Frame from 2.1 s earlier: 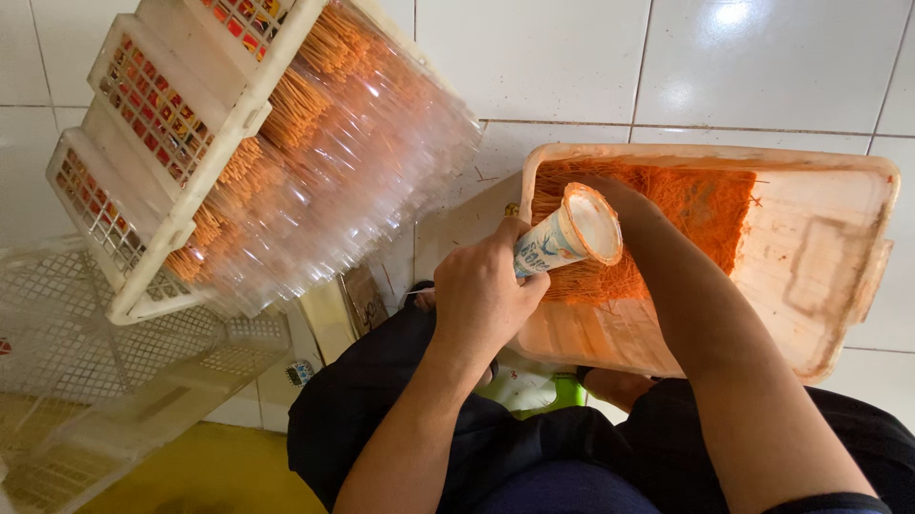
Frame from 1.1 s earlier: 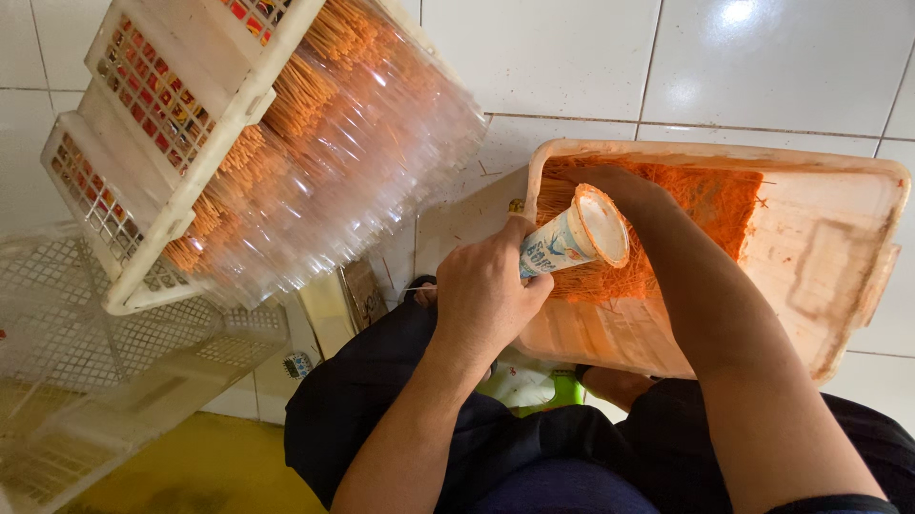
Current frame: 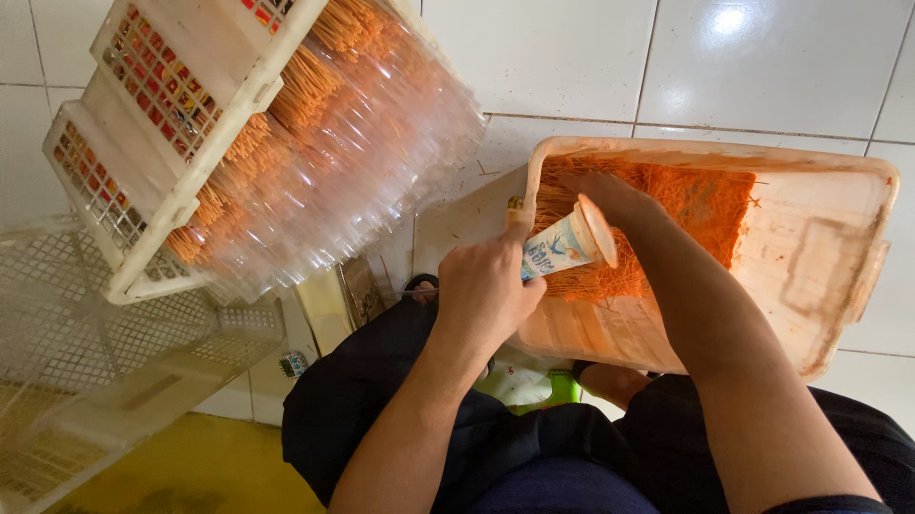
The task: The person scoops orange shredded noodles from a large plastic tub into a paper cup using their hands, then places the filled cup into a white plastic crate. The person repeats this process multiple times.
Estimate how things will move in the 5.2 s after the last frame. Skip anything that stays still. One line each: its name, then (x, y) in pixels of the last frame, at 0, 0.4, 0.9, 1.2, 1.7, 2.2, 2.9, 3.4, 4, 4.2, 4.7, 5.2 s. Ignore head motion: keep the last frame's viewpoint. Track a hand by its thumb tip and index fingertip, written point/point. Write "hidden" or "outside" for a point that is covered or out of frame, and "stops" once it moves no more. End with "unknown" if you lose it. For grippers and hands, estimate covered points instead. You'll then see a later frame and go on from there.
printed paper cup: (570, 240) (558, 245) (566, 245) (567, 252) (566, 258) (567, 256) (560, 242) (584, 295) (622, 306) (615, 302) (616, 346) (716, 260)
bunch of orange noodle sticks: hidden (563, 190) (577, 186) (600, 184) (625, 196) (583, 266) (580, 265) (733, 276) (745, 266) (692, 307) (642, 359) (636, 354)
clear plastic snack bag: hidden hidden (410, 305) (405, 312) (405, 320) (402, 312) (400, 303) (439, 325) (545, 381) (574, 363) (661, 308) (633, 362)
left hand: (530, 275)/(520, 241) (521, 280)/(509, 250) (526, 281)/(519, 247) (529, 287)/(520, 252) (532, 293)/(519, 263) (530, 289)/(518, 257) (525, 282)/(515, 247) (556, 321)/(548, 284) (630, 345)/(616, 323) (631, 337)/(626, 297) (678, 399)/(686, 361) (653, 380)/(637, 341)
right hand: (568, 205)/(563, 176) (566, 210)/(561, 180) (586, 220)/(576, 199) (599, 224)/(581, 201) (613, 196)/(596, 192) (578, 245)/(566, 242) (575, 257)/(566, 243) (729, 267)/(727, 237) (714, 276)/(732, 247) (685, 342)/(667, 264) (637, 275)/(651, 230) (809, 433)/(859, 218)

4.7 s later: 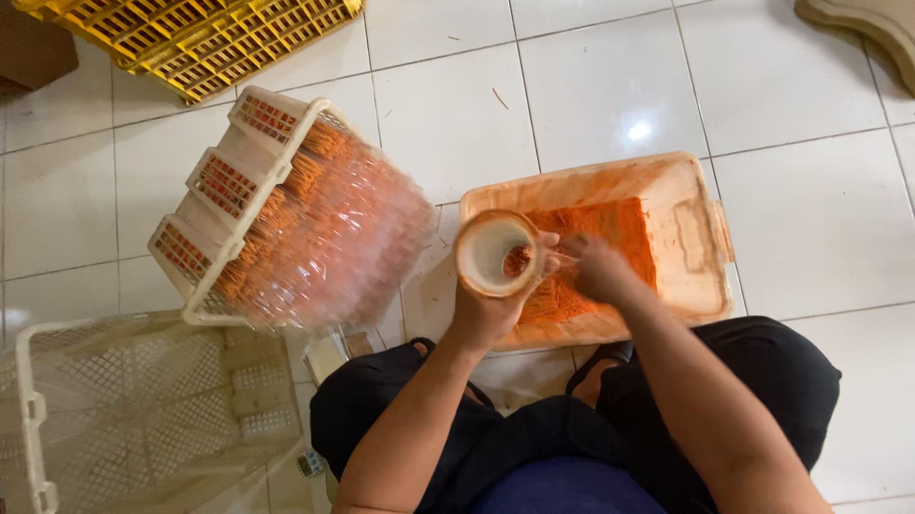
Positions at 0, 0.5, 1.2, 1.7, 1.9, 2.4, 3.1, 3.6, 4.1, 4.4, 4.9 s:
printed paper cup: (499, 256) (546, 203) (485, 270) (442, 298) (441, 299) (432, 300) (435, 295) (438, 292) (436, 285) (440, 281) (458, 283)
bunch of orange noodle sticks: (518, 260) (535, 284) (417, 292) (285, 297) hidden hidden hidden hidden hidden hidden hidden
clear plastic snack bag: (550, 261) (534, 288) (416, 294) (278, 292) (295, 290) hidden hidden hidden hidden hidden hidden
left hand: (547, 277)/(545, 255) (546, 291)/(538, 281) (436, 290)/(429, 267) (310, 297)/(290, 287) (314, 292)/(295, 284) (352, 262)/(303, 238) (383, 217)/(323, 186) (342, 189)/(286, 182) (344, 188)/(287, 184) (353, 187)/(301, 178) (344, 135)/(316, 132)
right hand: (550, 268)/(550, 239) (584, 237)/(561, 139) (474, 296)/(469, 257) (436, 322)/(419, 282) (434, 324)/(417, 284) (427, 324)/(412, 285) (428, 319)/(414, 280) (429, 315)/(417, 277) (427, 308)/(416, 271) (430, 303)/(419, 266) (446, 304)/(437, 266)

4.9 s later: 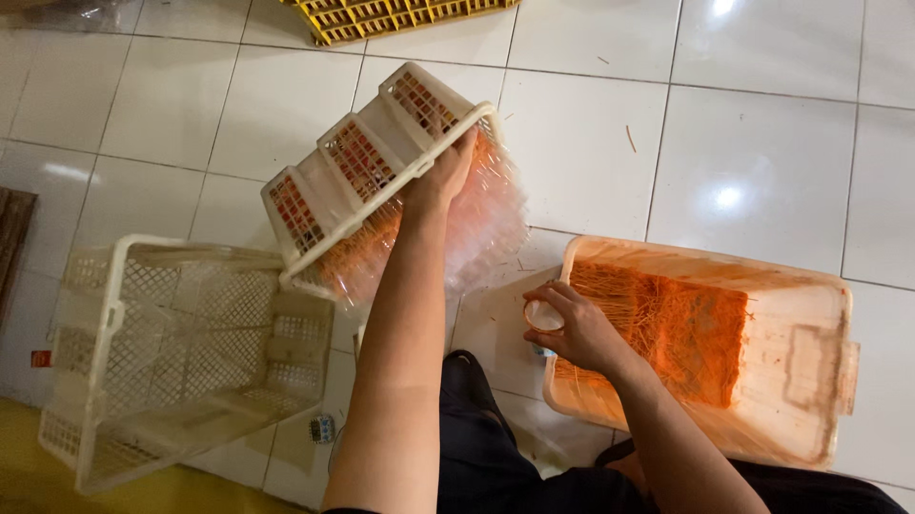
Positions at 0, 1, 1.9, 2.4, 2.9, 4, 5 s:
printed paper cup: (543, 318) (522, 334) (521, 341) (524, 328) (522, 334) (386, 335) (770, 305)
left hand: (474, 126)/(440, 109) (377, 261)/(372, 236) (375, 208)/(354, 206) (405, 284)/(361, 237) (379, 260)/(356, 221) (299, 362)/(306, 355) (653, 323)/(639, 339)
right hand: (524, 335)/(525, 294) (504, 353)/(504, 309) (503, 355)/(502, 313) (506, 347)/(508, 302) (504, 350)/(506, 305) (397, 340)/(383, 291) (760, 301)/(782, 274)

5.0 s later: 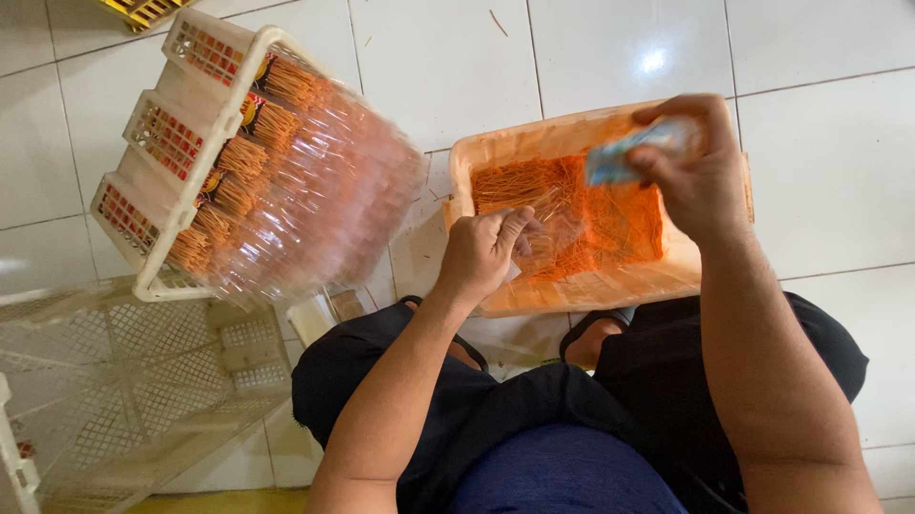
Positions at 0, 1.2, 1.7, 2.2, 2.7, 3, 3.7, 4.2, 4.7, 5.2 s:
printed paper cup: (640, 153) (503, 161) (479, 146) (491, 159) (469, 212) (466, 209) (468, 202) (469, 202) (474, 180) (475, 191)
left hand: (532, 210)/(535, 231) (493, 192)/(469, 180) (475, 170)/(454, 163) (478, 193)/(458, 190) (458, 241)/(442, 243) (457, 237)/(439, 240) (462, 230)/(440, 234) (461, 231)/(440, 233) (462, 213)/(438, 203) (462, 228)/(437, 215)
right hand: (627, 152)/(646, 116) (503, 261)/(497, 241) (525, 195)/(520, 175) (522, 196)/(516, 178) (525, 192)/(512, 170) (526, 198)/(512, 181) (508, 196)/(492, 179) (512, 206)/(497, 181) (545, 222)/(528, 219) (535, 287)/(505, 272)

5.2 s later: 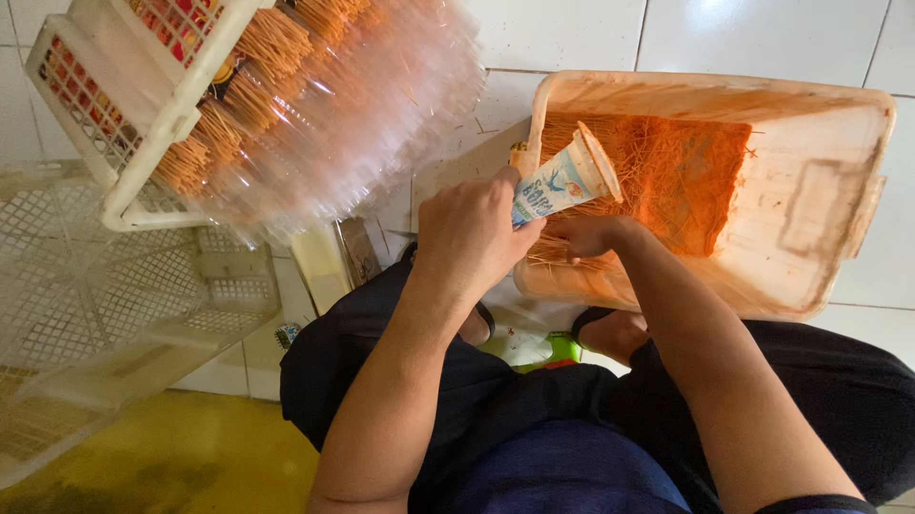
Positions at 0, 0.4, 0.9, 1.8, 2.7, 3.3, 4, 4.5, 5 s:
printed paper cup: (570, 178) (578, 187) (583, 191) (579, 178) (629, 257) (667, 245) (733, 178) outside (598, 203)
clear plastic snack bag: hidden (414, 235) (416, 242) (420, 229) hidden hidden (651, 238) (666, 265) (566, 246)
bunch of orange noodle sticks: (548, 248) (548, 249) (561, 208) (586, 127) (759, 185) (653, 246) (677, 268) (658, 282) (566, 246)
left hand: (541, 221)/(512, 197) (547, 227)/(519, 199) (553, 233)/(523, 206) (552, 218)/(529, 181) (614, 295)/(593, 272) (658, 277)/(662, 233) (697, 285)/(683, 262) (688, 291)/(686, 270) (586, 254)/(598, 232)
right hand: (567, 261)/(536, 235) (541, 263)/(533, 250) (544, 252)/(539, 245) (595, 137)/(583, 129) (777, 162)/(774, 141) (830, 272)/(794, 192) (627, 228)/(647, 181) (826, 205)/(912, 116) (583, 239)/(602, 174)

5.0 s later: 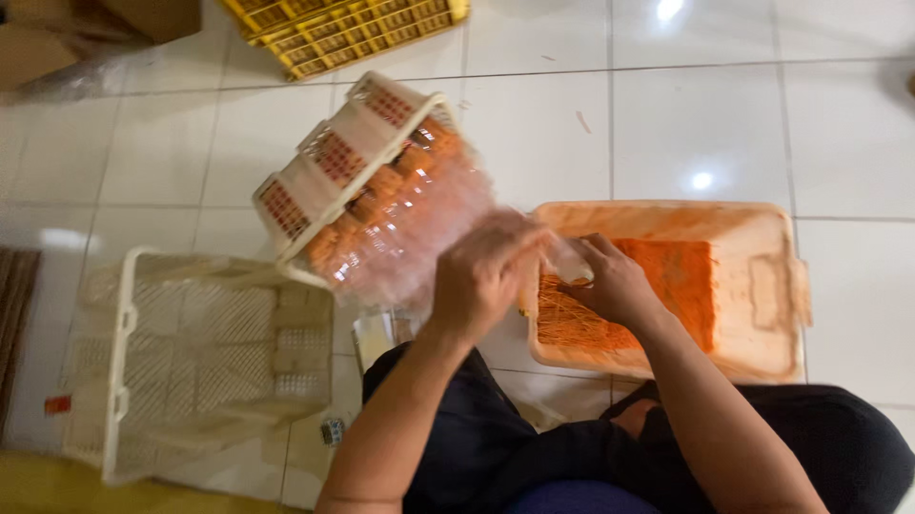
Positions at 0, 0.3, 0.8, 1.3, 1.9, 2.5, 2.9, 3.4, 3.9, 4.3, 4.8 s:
printed paper cup: (569, 263) (554, 269) (545, 268) (542, 275) (532, 259) (507, 284) (450, 278) (428, 279) (439, 275) (452, 270) (470, 262)
clear plastic snack bag: (526, 240) (430, 143) (440, 134) hidden hidden hidden hidden hidden hidden hidden hidden
bunch of orange noodle sticks: (526, 240) (432, 141) (439, 131) hidden hidden hidden hidden hidden hidden hidden hidden
left hand: (538, 245)/(541, 229) (465, 166)/(465, 151) (452, 127)/(411, 107) (435, 115)/(403, 110) (430, 121)/(401, 116) (374, 201)/(351, 196) (371, 189)/(367, 212) (365, 188)/(362, 203) (376, 198)/(350, 198) (383, 183)/(361, 182) (417, 150)/(377, 135)
right hand: (563, 289)/(568, 244) (540, 291)/(542, 245) (531, 291)/(527, 247) (528, 298)/(525, 257) (517, 284)/(511, 238) (490, 311)/(481, 263) (442, 304)/(428, 259) (424, 306)/(409, 263) (437, 305)/(421, 263) (447, 299)/(434, 256) (463, 291)/(452, 246)

